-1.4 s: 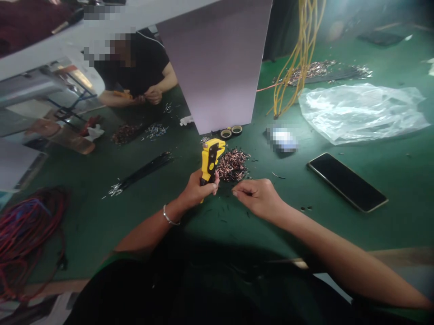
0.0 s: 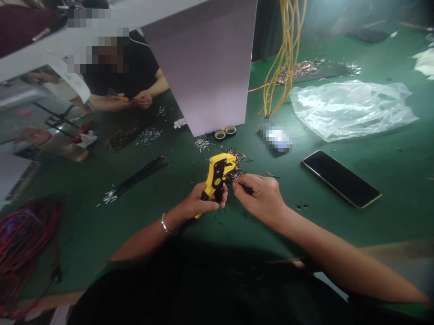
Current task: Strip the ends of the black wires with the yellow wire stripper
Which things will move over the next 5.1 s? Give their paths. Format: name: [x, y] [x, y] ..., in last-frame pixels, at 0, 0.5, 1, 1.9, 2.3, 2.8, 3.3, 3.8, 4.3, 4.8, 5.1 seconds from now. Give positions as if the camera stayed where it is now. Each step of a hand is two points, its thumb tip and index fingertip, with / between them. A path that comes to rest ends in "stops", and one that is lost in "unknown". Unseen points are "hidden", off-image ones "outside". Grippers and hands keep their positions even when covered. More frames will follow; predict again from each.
yellow and black wire stripper: [217, 181] [217, 182] [212, 176] [219, 176] [219, 177] [221, 176] [223, 177] [214, 172] [210, 169] stops
short black wire: [234, 181] [233, 182] [228, 179] [232, 181] [234, 178] [238, 176] [238, 176] [242, 172] [246, 170] stops
left hand: [222, 208]/[226, 193] [225, 204]/[223, 197] [222, 197]/[217, 193] [223, 201]/[220, 193] [222, 201]/[226, 188] [218, 210]/[228, 186] [219, 211]/[228, 195] [209, 208]/[227, 178] [203, 207]/[226, 174] [204, 209]/[224, 175] [207, 211]/[222, 187]
right hand: [239, 184]/[238, 195] [237, 185]/[237, 197] [235, 183]/[230, 187] [238, 184]/[233, 189] [238, 182]/[235, 186] [241, 179]/[239, 184] [243, 179]/[239, 184] [247, 174]/[242, 179] [251, 172]/[249, 177] [251, 170]/[250, 175] [252, 172]/[251, 179]

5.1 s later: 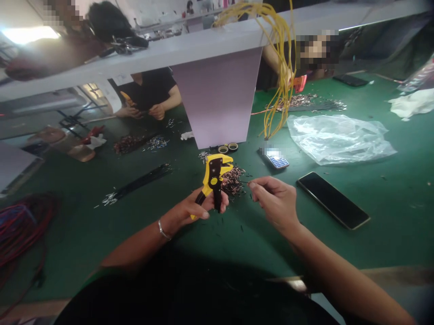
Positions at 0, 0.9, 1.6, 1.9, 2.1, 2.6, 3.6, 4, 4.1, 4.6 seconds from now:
yellow and black wire stripper: [214, 181] [218, 187] [217, 188] [218, 189] [217, 190] [218, 190] [212, 179] [215, 188] stops
short black wire: [248, 183] [242, 188] [241, 190] [241, 190] [240, 190] [241, 190] [245, 181] stops
left hand: [208, 218]/[223, 197] [215, 224]/[226, 202] [217, 221]/[227, 200] [219, 220]/[227, 203] [219, 219]/[225, 203] [220, 217]/[224, 202] [209, 208]/[225, 190] [200, 215]/[228, 204] [199, 213]/[228, 205] [200, 213]/[226, 208]
right hand: [252, 185]/[250, 192] [246, 190]/[245, 200] [244, 191]/[244, 202] [245, 191]/[244, 202] [244, 191]/[244, 202] [245, 191]/[245, 202] [250, 182]/[249, 188] stops

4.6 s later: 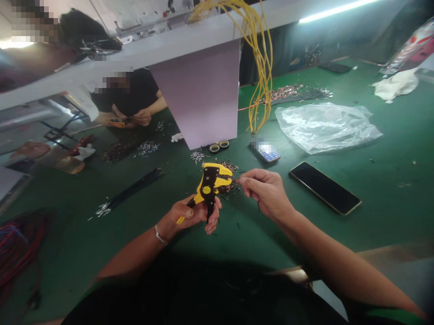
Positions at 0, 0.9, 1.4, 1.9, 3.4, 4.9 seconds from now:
left hand: [192, 216]/[219, 208] [197, 221]/[216, 210] [200, 222]/[214, 212] [209, 220]/[215, 213] [194, 202]/[220, 200] [200, 222]/[215, 214]

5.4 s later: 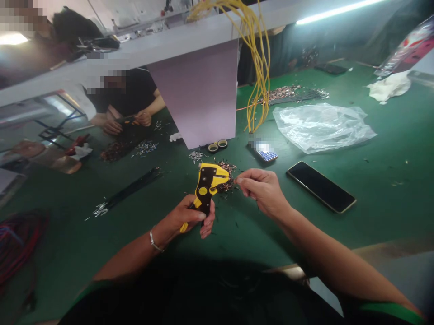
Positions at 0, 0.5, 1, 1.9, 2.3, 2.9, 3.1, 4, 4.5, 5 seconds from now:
yellow and black wire stripper: [203, 191] [205, 193] [196, 183] [198, 180] [198, 178] [198, 180] [201, 184] [211, 192] [212, 191] [208, 187]
short black wire: [234, 180] [233, 181] [231, 180] [221, 203] [225, 192] [229, 185] [229, 185] [224, 191] stops
left hand: [205, 218]/[212, 214] [210, 221]/[210, 217] [200, 214]/[209, 202] [208, 204]/[206, 195] [205, 203]/[205, 189] [199, 210]/[211, 190] [202, 214]/[215, 195] [217, 217]/[218, 206] [218, 213]/[213, 208] [214, 213]/[218, 197]
right hand: [237, 180]/[239, 186] [235, 183]/[235, 187] [235, 182]/[235, 185] [223, 205]/[222, 212] [226, 195]/[225, 200] [233, 186]/[231, 192] [232, 186]/[232, 195] [226, 194]/[228, 205] [225, 194]/[227, 203] [226, 191]/[226, 200]

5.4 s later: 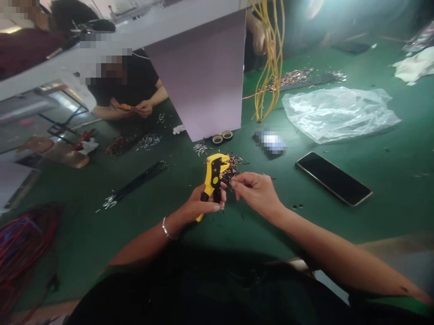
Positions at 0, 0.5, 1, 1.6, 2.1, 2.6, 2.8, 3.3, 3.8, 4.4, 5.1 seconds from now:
yellow and black wire stripper: [215, 181] [212, 181] [205, 174] [208, 177] [208, 179] [208, 180] [208, 181] [207, 181] [207, 181] [207, 184] [205, 180]
short black wire: [231, 181] [228, 178] [238, 166] [237, 167] [243, 164] [238, 169] [237, 169] [236, 169] [237, 169] [236, 171] [215, 188]
left hand: [219, 208]/[223, 188] [218, 204]/[220, 194] [202, 197]/[217, 185] [194, 208]/[223, 189] [194, 212]/[222, 189] [197, 213]/[223, 191] [198, 213]/[223, 192] [203, 211]/[220, 199] [208, 209]/[218, 201] [213, 210]/[216, 204] [216, 203]/[214, 198]
right hand: [232, 183]/[232, 192] [233, 180]/[233, 189] [242, 167]/[241, 172] [240, 167]/[240, 171] [244, 165]/[244, 169] [240, 169]/[240, 174] [239, 169]/[239, 173] [240, 169]/[240, 173] [239, 169]/[239, 174] [238, 171]/[239, 176] [215, 194]/[220, 193]

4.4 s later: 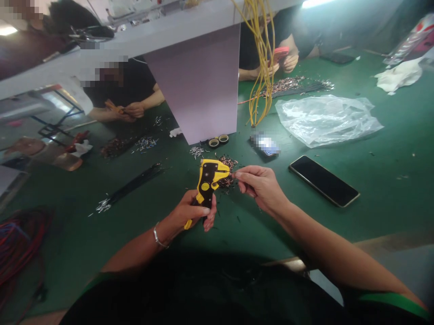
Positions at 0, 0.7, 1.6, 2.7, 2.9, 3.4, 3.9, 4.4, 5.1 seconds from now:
yellow and black wire stripper: [205, 187] [203, 183] [214, 185] [195, 175] [187, 171] [185, 167] [175, 161] [180, 167] [173, 163]
short black wire: [233, 174] [213, 191] hidden hidden hidden hidden hidden hidden hidden
short black wire: hidden hidden hidden hidden hidden hidden [226, 180] [215, 186] [219, 189]
left hand: [211, 213]/[213, 207] [214, 206]/[212, 201] [220, 209]/[215, 201] [191, 207]/[207, 193] [186, 201]/[200, 186] [190, 191]/[198, 179] [185, 184]/[192, 170] [191, 193]/[199, 178] [182, 190]/[192, 172]
right hand: [235, 174]/[236, 179] [213, 197]/[217, 196] [199, 200]/[207, 198] [229, 170]/[222, 162] [235, 171]/[229, 171] [226, 189]/[227, 189] [230, 182]/[229, 184] [217, 194]/[216, 186] [219, 192]/[220, 195]

